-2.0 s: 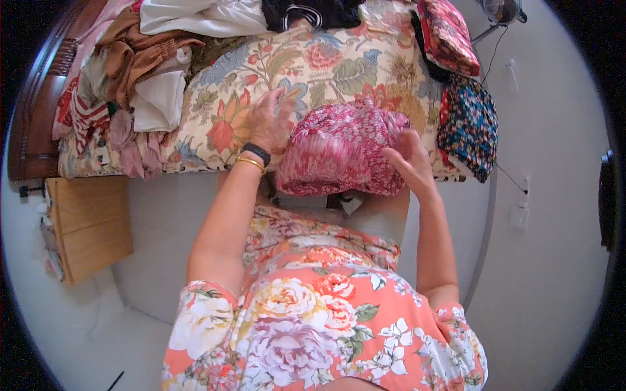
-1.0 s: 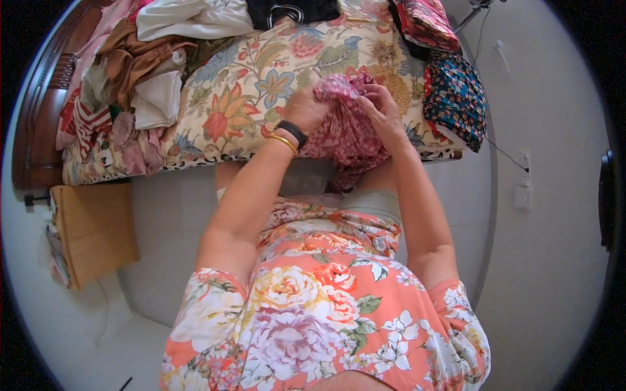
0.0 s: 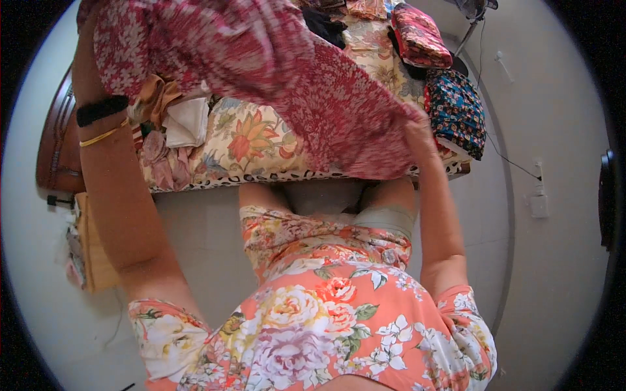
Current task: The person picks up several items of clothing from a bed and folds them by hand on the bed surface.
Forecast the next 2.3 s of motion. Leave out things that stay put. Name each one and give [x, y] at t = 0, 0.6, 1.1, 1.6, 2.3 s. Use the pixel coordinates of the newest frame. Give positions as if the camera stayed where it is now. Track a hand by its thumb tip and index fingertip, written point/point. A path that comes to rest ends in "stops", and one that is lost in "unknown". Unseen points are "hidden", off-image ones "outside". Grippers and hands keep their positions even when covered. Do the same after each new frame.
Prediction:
pink floral dress: [279, 73] [291, 47] [413, 82] [287, 108] [267, 119]
left hand: [114, 20]/[119, 3] [141, 24]/[149, 3] [322, 87]/[320, 61] [307, 171]/[313, 161] [259, 131]/[253, 130]
right hand: [399, 122]/[392, 105] [482, 61]/[476, 54] outside [306, 85]/[312, 61] [333, 162]/[333, 153]

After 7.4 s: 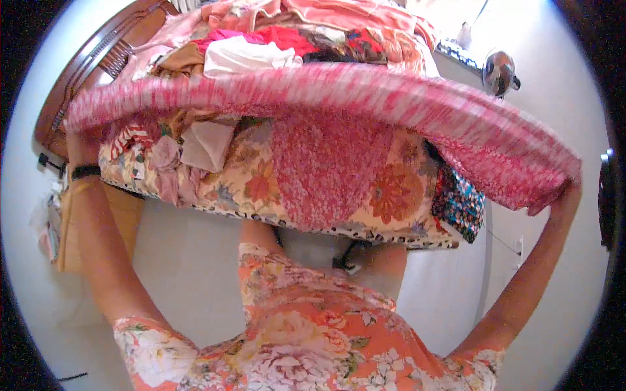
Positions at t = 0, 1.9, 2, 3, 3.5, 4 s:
pink floral dress: [328, 108] [357, 91] [359, 100] [371, 119] [358, 106] [348, 109]
left hand: [74, 111]/[86, 96] [166, 97]/[171, 88] [169, 107]/[175, 98] [151, 184]/[155, 180] [158, 202]/[161, 197] [158, 204]/[159, 201]
right hand: [574, 163]/[563, 152] [535, 143]/[530, 138] [524, 153]/[520, 148] [541, 210]/[539, 208] [497, 100]/[495, 102] [438, 117]/[440, 121]

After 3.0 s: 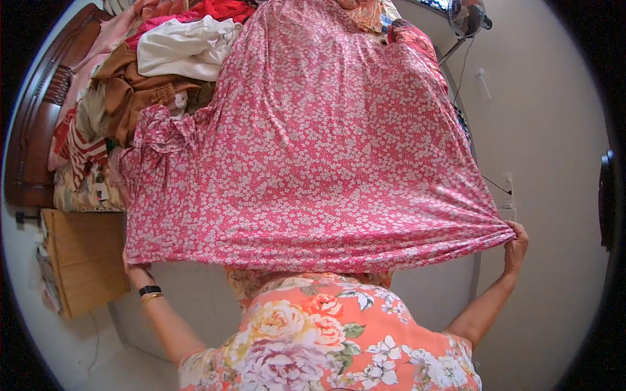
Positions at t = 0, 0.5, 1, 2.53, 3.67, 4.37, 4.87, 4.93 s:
pink floral dress: [313, 156] [297, 140] [289, 127] [258, 149] [301, 136] [282, 123] [274, 119] [275, 119]
left hand: [127, 249]/[128, 239] [139, 258]/[139, 250] [139, 258]/[138, 252] [123, 226]/[123, 220] [81, 196]/[84, 193] [178, 144]/[159, 133] [173, 151]/[157, 145] [170, 152]/[159, 149]
right hand: [508, 226]/[507, 221] [480, 97]/[477, 96] [402, 119]/[404, 121] [409, 120]/[409, 118] [419, 139]/[423, 137] [370, 112]/[381, 95] [362, 84]/[374, 70] [363, 84]/[375, 70]

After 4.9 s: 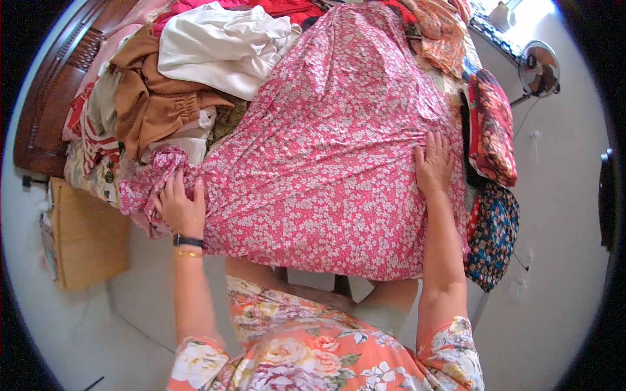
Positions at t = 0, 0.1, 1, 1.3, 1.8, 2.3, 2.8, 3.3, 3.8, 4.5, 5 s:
pink floral dress: [323, 171] [325, 173] [355, 173] [351, 196] [333, 208] [349, 207] [363, 207] [376, 234] [372, 253] [348, 220] [353, 222]
left hand: [199, 180]/[182, 168] [196, 182]/[183, 176] [385, 108]/[395, 104] [318, 223]/[330, 201] [255, 184]/[265, 167] [232, 201]/[233, 190] [213, 208]/[213, 198] [197, 232]/[204, 226] [197, 252]/[202, 248] [215, 207]/[208, 196] [238, 235]/[232, 221]
right hand: [417, 146]/[431, 132] [418, 146]/[432, 132] [416, 145]/[428, 134] [417, 152]/[428, 143] [402, 197]/[412, 182] [480, 195]/[469, 186] [490, 202]/[494, 193] [519, 259]/[519, 251] [520, 297]/[521, 287] [444, 204]/[455, 190] [447, 252]/[452, 250]

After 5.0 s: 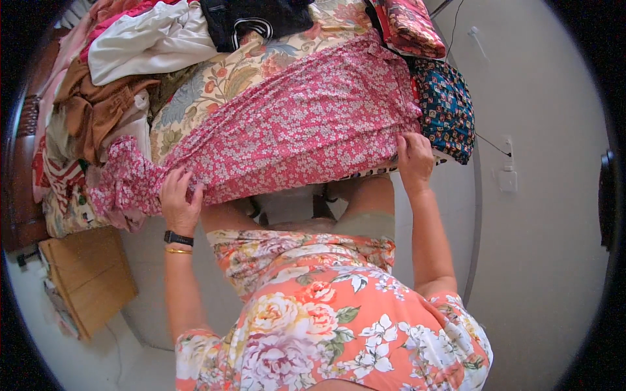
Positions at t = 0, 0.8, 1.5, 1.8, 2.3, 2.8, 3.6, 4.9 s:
pink floral dress: [289, 132] [285, 133] [240, 152] [230, 150] [228, 158] [228, 159] [229, 157] hidden
left hand: [198, 184]/[189, 173] [188, 184]/[191, 178] [190, 189]/[197, 182] [154, 195]/[157, 184] [149, 185]/[119, 197] [122, 216]/[118, 203] unknown
right hand: [400, 137]/[405, 135] [416, 140]/[412, 136] [271, 137]/[269, 110] [277, 132]/[274, 106] [278, 131]/[274, 106] [279, 131]/[275, 107] [280, 131]/[277, 106] [145, 152]/[149, 139]

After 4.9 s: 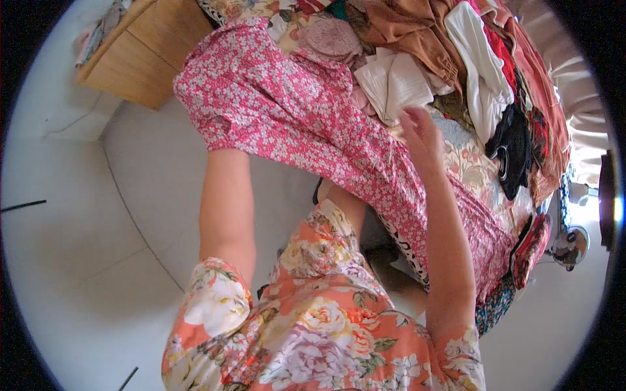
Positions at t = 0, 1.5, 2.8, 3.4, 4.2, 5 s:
pink floral dress: hidden [380, 162] [333, 159] [388, 166] [402, 176] [498, 255]
right hand: [404, 116]/[408, 110] [302, 86]/[309, 87] [302, 94]/[306, 91] [287, 95]/[287, 90] [319, 91]/[331, 78] [497, 230]/[475, 201]

